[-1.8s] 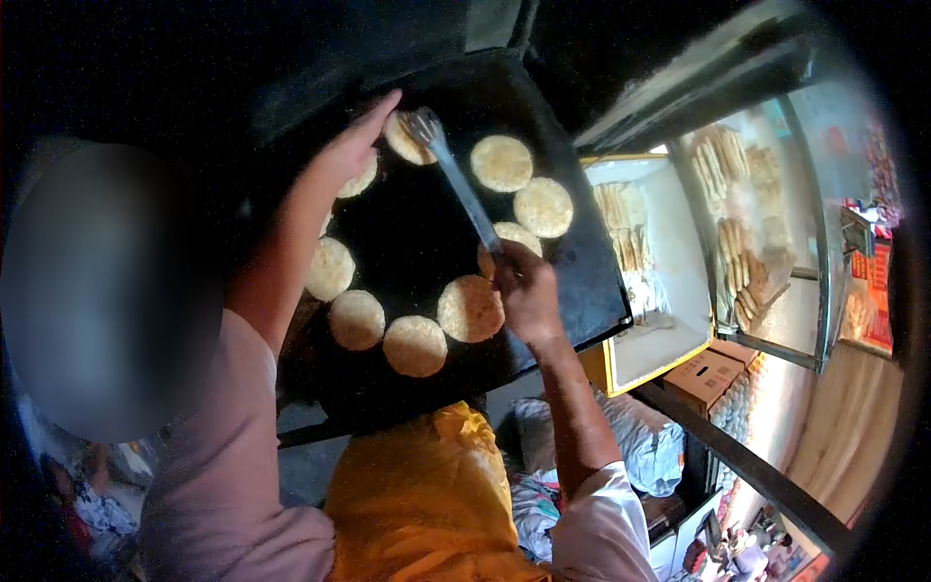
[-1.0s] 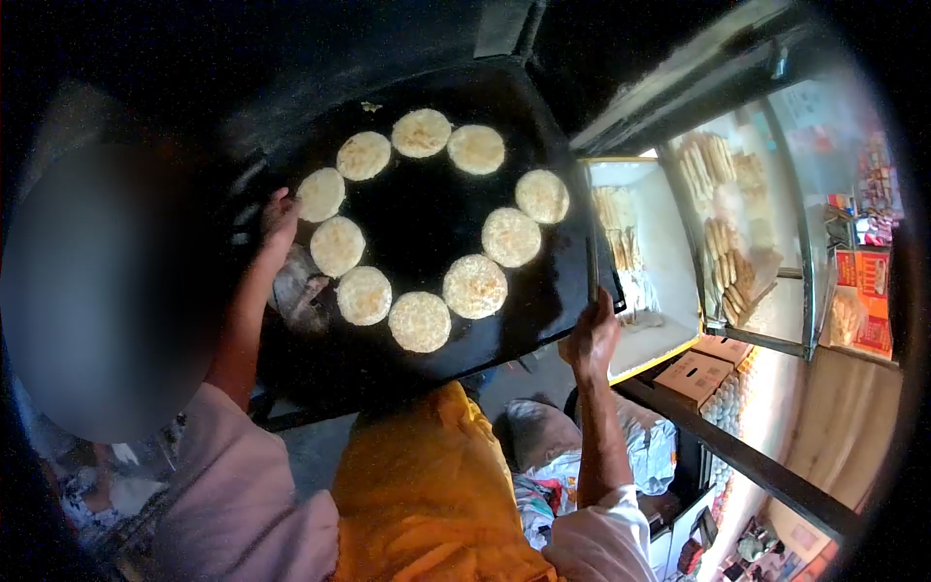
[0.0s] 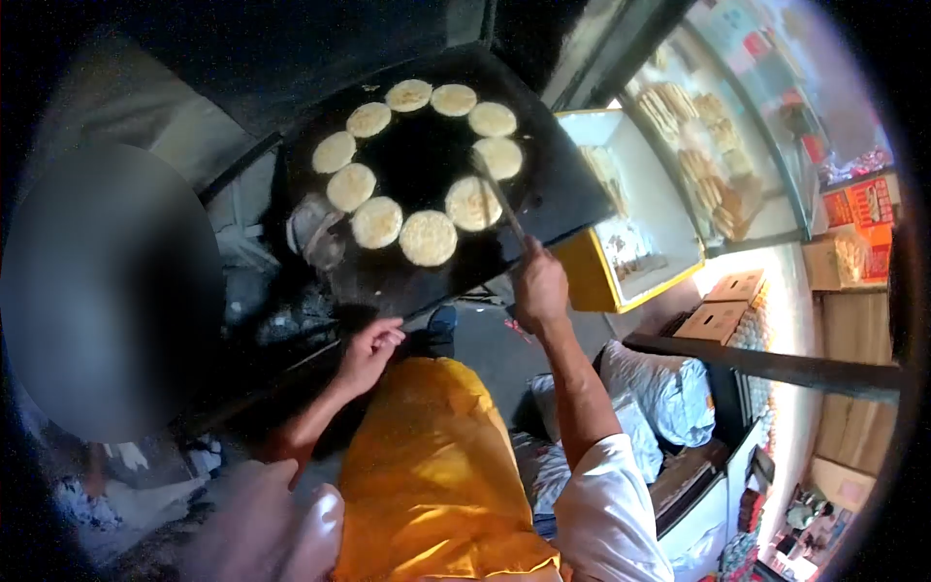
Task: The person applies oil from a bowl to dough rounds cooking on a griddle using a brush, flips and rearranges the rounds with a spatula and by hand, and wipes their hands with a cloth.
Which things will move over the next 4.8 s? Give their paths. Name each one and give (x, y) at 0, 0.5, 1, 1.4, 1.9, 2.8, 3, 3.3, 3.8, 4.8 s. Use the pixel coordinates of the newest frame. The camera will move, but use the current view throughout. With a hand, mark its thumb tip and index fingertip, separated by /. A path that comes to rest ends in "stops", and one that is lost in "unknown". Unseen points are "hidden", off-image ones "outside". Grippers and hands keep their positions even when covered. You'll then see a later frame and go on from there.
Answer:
long metal tongs: (502, 201) (508, 274) (472, 312) (371, 244) (380, 168) (363, 226) (403, 295) (444, 309) (514, 420) outside
left hand: (390, 336)/(394, 322) (340, 419)/(343, 408) (294, 416)/(296, 406) (288, 442)/(291, 438) (281, 455)/(285, 449) (283, 438)/(285, 434) (291, 433)/(293, 427) (293, 419)/(298, 409) (309, 422)/(312, 421) (417, 488)/(424, 478)
right hand: (531, 262)/(528, 242) (519, 356)/(527, 338) (455, 395)/(456, 376) (368, 328)/(370, 304) (366, 221)/(377, 207) (360, 289)/(359, 268) (384, 376)/(382, 352) (410, 390)/(415, 369) (474, 489)/(466, 486) outside

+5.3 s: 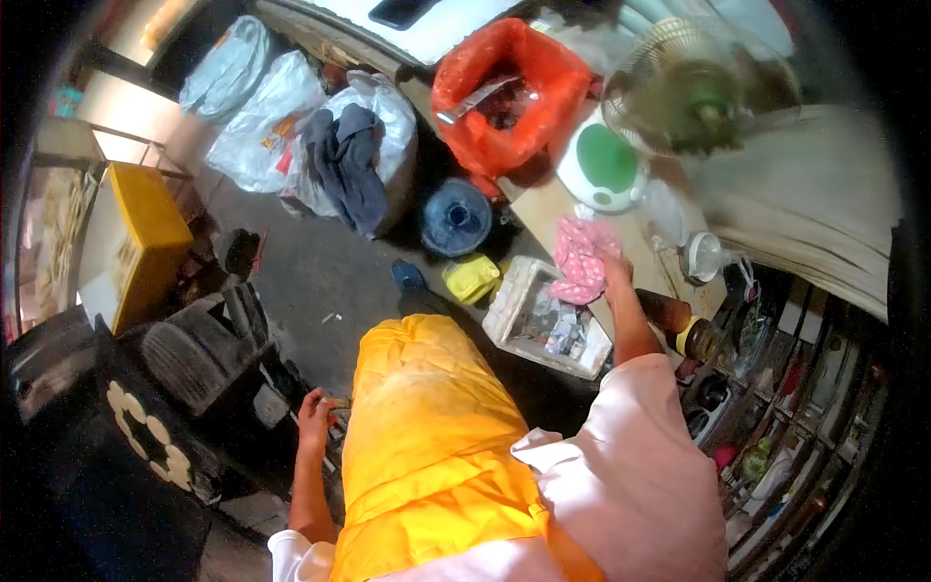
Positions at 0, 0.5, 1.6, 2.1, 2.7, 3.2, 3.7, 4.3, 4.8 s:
pink polka-dot cloth: (582, 258) (306, 433) (447, 478) (560, 481) (526, 473) (553, 551) (560, 464) outside (452, 467)
left hand: (324, 398)/(321, 389) (313, 403)/(336, 381) (372, 434)/(371, 396) (603, 480)/(616, 449) (434, 451)/(445, 406) (472, 544)/(461, 496) (489, 421)/(453, 389) (450, 344)/(446, 335) (383, 341)/(375, 328)
right hand: (597, 249)/(607, 251) (348, 453)/(342, 435) (446, 501)/(434, 455) (511, 467)/(487, 446) (484, 478)/(456, 456) (533, 436)/(506, 393) (519, 414)/(499, 401) outside (459, 392)/(435, 382)

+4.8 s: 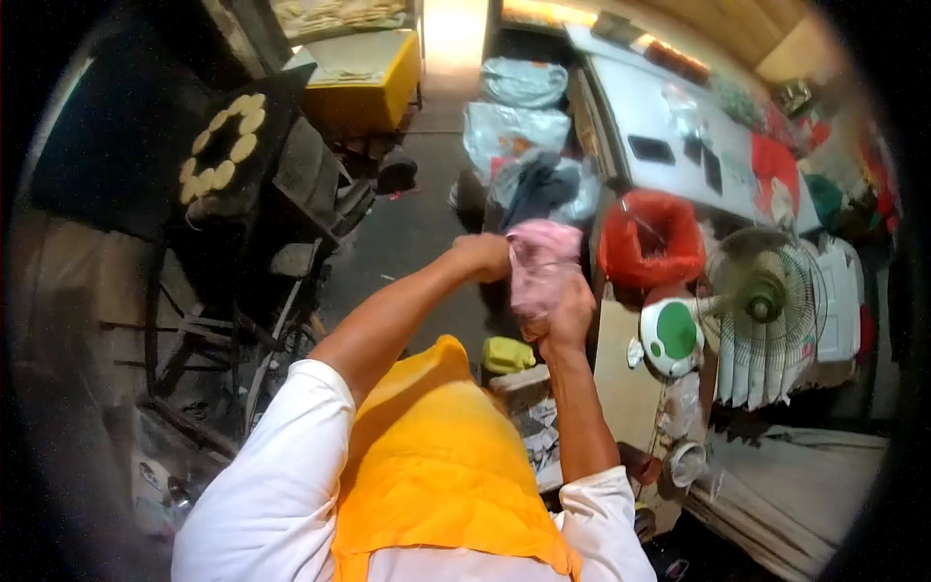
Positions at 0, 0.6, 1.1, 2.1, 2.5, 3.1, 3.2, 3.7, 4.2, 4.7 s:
pink polka-dot cloth: (541, 268) (379, 268) (537, 254) (522, 278) (608, 371) (535, 289) (616, 331) (587, 377) (569, 353) (546, 339)
left hand: (504, 249)/(503, 243) (554, 57)/(565, 57) (467, 188)/(513, 183) (515, 275)/(538, 272) (576, 391)/(577, 414) (545, 304)/(564, 281) (609, 373)/(637, 327) (568, 390)/(573, 374) (560, 382)/(584, 360) (550, 357)/(554, 303)
right hand: (557, 269)/(548, 256) (443, 291)/(410, 284) (569, 255)/(531, 234) (552, 256)/(556, 210) (470, 216)/(482, 165) (554, 247)/(562, 233) (506, 280)/(513, 269) (444, 344)/(450, 329) (515, 256)/(512, 255) (583, 199)/(565, 197)

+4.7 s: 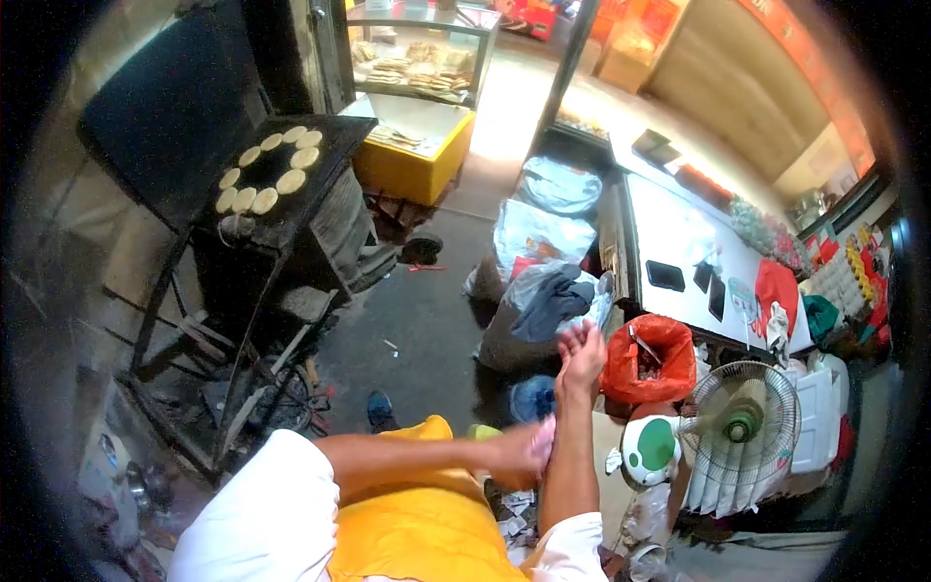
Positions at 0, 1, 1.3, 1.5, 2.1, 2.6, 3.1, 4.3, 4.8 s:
pink polka-dot cloth: (543, 444) (683, 532) (719, 509) (605, 539) (408, 533) (504, 449) (568, 508) (515, 479) (515, 479)
left hand: (544, 460)/(555, 415) outside/(728, 551) outside/(710, 564) outside/(654, 570) outside (501, 486)/(529, 451) (541, 470)/(556, 444) unknown
right hand: (599, 327)/(583, 321) (591, 369)/(575, 358) (538, 410)/(528, 403) (521, 427)/(516, 420) (506, 452)/(505, 445) (549, 463)/(527, 443) (599, 518)/(590, 497) unknown

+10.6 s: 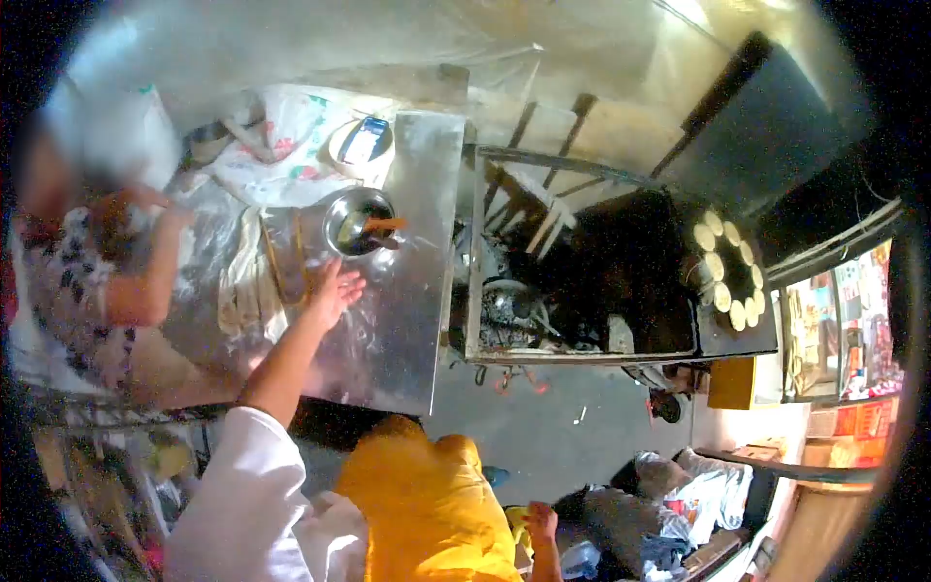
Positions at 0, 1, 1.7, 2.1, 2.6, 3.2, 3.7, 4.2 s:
steel oil bowl: (359, 223) (603, 400) (732, 449) (763, 400) (765, 356) (757, 339) (748, 310) (740, 294)
orange-handled oil brush: (378, 224) (566, 429) (694, 480) (720, 436) (739, 388) (730, 365) (733, 343) (749, 326)
brown-handled brush with metal band: (378, 240) (568, 439) (703, 449) (731, 403) (737, 371) (733, 364) (724, 332) (719, 313)
left hand: (339, 265)/(341, 265) (549, 411)/(557, 396) (702, 436)/(700, 439) (738, 405)/(732, 401) (742, 370)/(737, 359) (737, 356)/(725, 346) (726, 327)/(719, 326) (714, 313)/(711, 312)
right hand: (531, 507)/(531, 505) (594, 468)/(601, 442) (745, 483)/(743, 482) (768, 427)/(766, 428) (784, 377)/(780, 378) (774, 348)/(768, 349) (775, 336)/(766, 335) (777, 323)/(769, 326)

